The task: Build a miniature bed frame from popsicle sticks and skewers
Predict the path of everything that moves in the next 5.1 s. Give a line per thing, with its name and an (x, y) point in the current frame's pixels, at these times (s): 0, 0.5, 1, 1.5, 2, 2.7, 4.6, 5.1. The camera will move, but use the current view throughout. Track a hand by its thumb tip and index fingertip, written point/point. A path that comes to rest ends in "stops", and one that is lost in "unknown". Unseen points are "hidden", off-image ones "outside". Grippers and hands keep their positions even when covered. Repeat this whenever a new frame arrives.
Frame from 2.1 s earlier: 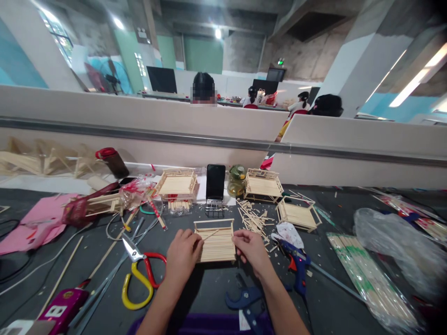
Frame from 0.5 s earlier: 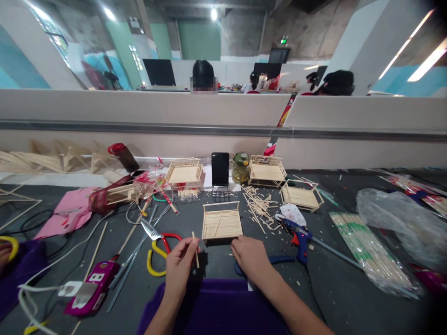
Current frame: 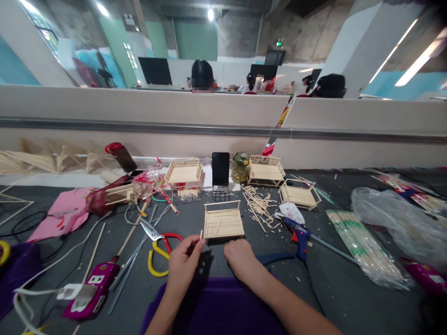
wooden skewer piece: (201, 237) (215, 232) (227, 227) (227, 227) hidden hidden hidden hidden
left hand: (205, 241)/(205, 241) (225, 220)/(224, 222) (205, 229)/(202, 220) (207, 233)/(201, 223) (217, 227)/(216, 230) (209, 228)/(209, 228) unknown
right hand: (230, 252)/(228, 255) (238, 211)/(237, 218) (244, 222)/(241, 219) (239, 225)/(238, 222) (225, 225)/(223, 227) (235, 217)/(235, 218) (218, 220)/(219, 223) (226, 213)/(226, 218)

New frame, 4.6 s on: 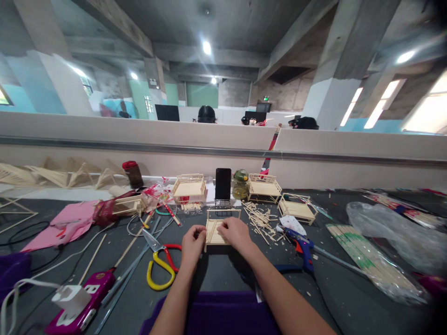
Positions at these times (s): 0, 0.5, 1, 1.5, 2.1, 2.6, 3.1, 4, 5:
right hand: (222, 227)/(223, 231) (230, 218)/(230, 224) (261, 223)/(258, 223) (261, 223)/(256, 223) (242, 227)/(237, 225) (232, 222)/(232, 226) (226, 227)/(228, 230) (220, 221)/(221, 222) (220, 221)/(221, 224)

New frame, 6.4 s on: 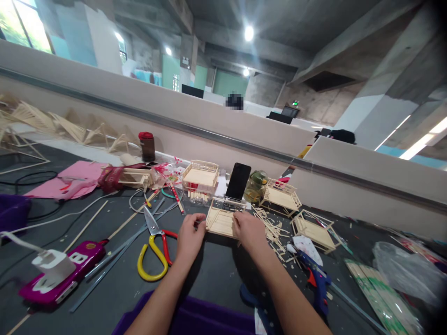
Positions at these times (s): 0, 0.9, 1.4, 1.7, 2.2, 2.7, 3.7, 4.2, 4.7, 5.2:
wooden skewer piece: hidden hidden hidden hidden hidden hidden hidden (216, 217) (224, 235) (240, 255)
thin wooden skewer piece: hidden hidden hidden hidden hidden (217, 220) (218, 218) (218, 209) (224, 228) (221, 221)
short wooden peg: hidden hidden hidden hidden hidden hidden (267, 285) (259, 256) (242, 236) hidden
blue cutting pliers: (254, 300) (254, 300) (254, 300) (254, 300) (254, 300) (254, 300) (276, 275) (270, 263) stops
left hand: (204, 222)/(205, 218) (207, 225)/(209, 219) (207, 231)/(209, 219) (208, 231)/(209, 220) (209, 231)/(209, 227) (210, 229)/(211, 233) (213, 225)/(211, 226) (211, 221)/(209, 225) (221, 239)/(216, 247) (213, 223)/(210, 231)
right hand: (237, 219)/(236, 222) (228, 217)/(228, 219) (222, 218)/(219, 219) (221, 219)/(220, 221) (223, 223)/(222, 225) (253, 237)/(253, 243) (280, 298)/(272, 295) (263, 260)/(260, 263) (248, 233)/(248, 232) (246, 236)/(247, 244)

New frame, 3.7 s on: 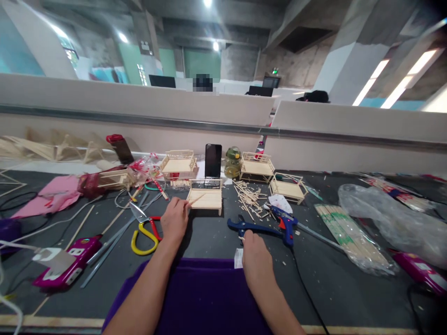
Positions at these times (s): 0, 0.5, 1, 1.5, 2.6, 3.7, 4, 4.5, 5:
wooden skewer piece: hidden (189, 196) (198, 208) (211, 220) (203, 222) (198, 224) (197, 222) (197, 223) (196, 215)
short wooden peg: (241, 238) (229, 218) (211, 205) hidden (220, 210) (206, 211) stops
left hand: (189, 204)/(189, 205) (184, 200)/(185, 204) (194, 211)/(193, 220) (185, 201)/(185, 208) (208, 216)/(208, 209) (202, 214)/(205, 209) (202, 215)/(204, 209) (203, 215)/(204, 210) (198, 214)/(203, 207)
right hand: (251, 244)/(245, 244) (232, 219)/(230, 222) (214, 201)/(216, 201) (215, 204)/(218, 211) (212, 207)/(213, 206) (208, 213)/(203, 212) (208, 212)/(206, 213) (207, 210)/(209, 211) (208, 209)/(203, 207)

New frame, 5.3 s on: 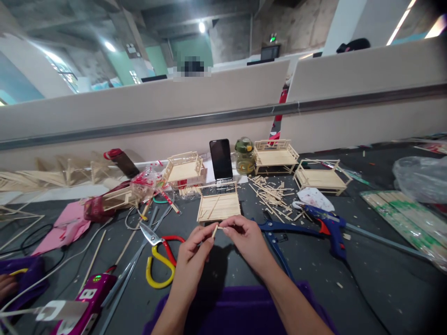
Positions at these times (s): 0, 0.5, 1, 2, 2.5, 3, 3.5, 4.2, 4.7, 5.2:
wooden skewer piece: (212, 238) (211, 245) (213, 251) (200, 249) (193, 247) (192, 249) (194, 249) (194, 248) (194, 248) (207, 255)
short wooden peg: (221, 228) (221, 228) (221, 231) (210, 245) (204, 252) (197, 265) (199, 265) (199, 262) (205, 258) (212, 231)
left hand: (215, 238)/(217, 224) (217, 239)/(219, 225) (220, 238)/(221, 229) (200, 227)/(202, 229) (188, 225)/(192, 226) (186, 225)/(191, 227) (189, 227)/(193, 228) (188, 226)/(193, 227) (189, 226)/(194, 226) (207, 230)/(213, 233)
right hand: (225, 228)/(219, 228) (226, 228)/(221, 228) (226, 231)/(223, 233) (225, 232)/(219, 220) (209, 251)/(206, 253) (207, 260)/(200, 265) (209, 258)/(201, 264) (206, 256)/(206, 244) (211, 252)/(212, 249) (223, 238)/(223, 233)

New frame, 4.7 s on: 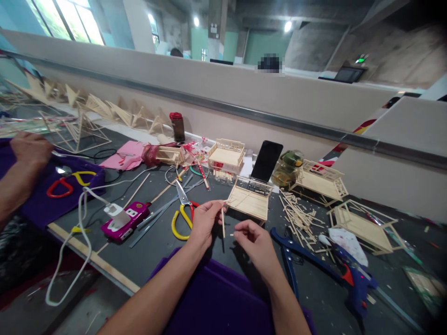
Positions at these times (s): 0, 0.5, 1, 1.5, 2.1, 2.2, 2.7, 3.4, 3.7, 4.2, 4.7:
wooden skewer piece: (223, 221) (234, 232) (236, 233) (238, 229) (242, 235) (241, 235) (244, 238) (243, 237) (242, 238) (240, 238) (244, 234)
short wooden peg: (233, 234) (247, 216) (252, 221) (253, 245) stops
blue hot glue gun: (354, 278) (354, 278) (354, 278) (354, 278) (354, 278) (354, 278) (358, 276) (410, 279) (367, 255) (312, 243) (348, 275)
crumpled white tissue: (348, 246) (348, 246) (348, 246) (348, 246) (348, 246) (348, 246) (348, 246) (354, 229) (296, 229) (287, 228) (294, 217)
left hand: (226, 202)/(227, 204) (243, 213)/(244, 218) (249, 220)/(249, 221) (250, 223)/(251, 220) (253, 227)/(250, 223) (253, 226)/(250, 222) (252, 227)/(251, 225) (251, 227)/(250, 223) (252, 227)/(250, 225) (253, 229)/(250, 228) (254, 233)/(251, 233)
right hand: (235, 232)/(236, 231) (250, 227)/(250, 223) (257, 226)/(254, 229) (258, 244)/(257, 248) (286, 251)/(292, 259) (291, 250)/(296, 258) (356, 281)/(363, 290) (380, 278)/(377, 273) (340, 251)/(334, 245) (296, 240)/(288, 238) (329, 266)/(327, 273)

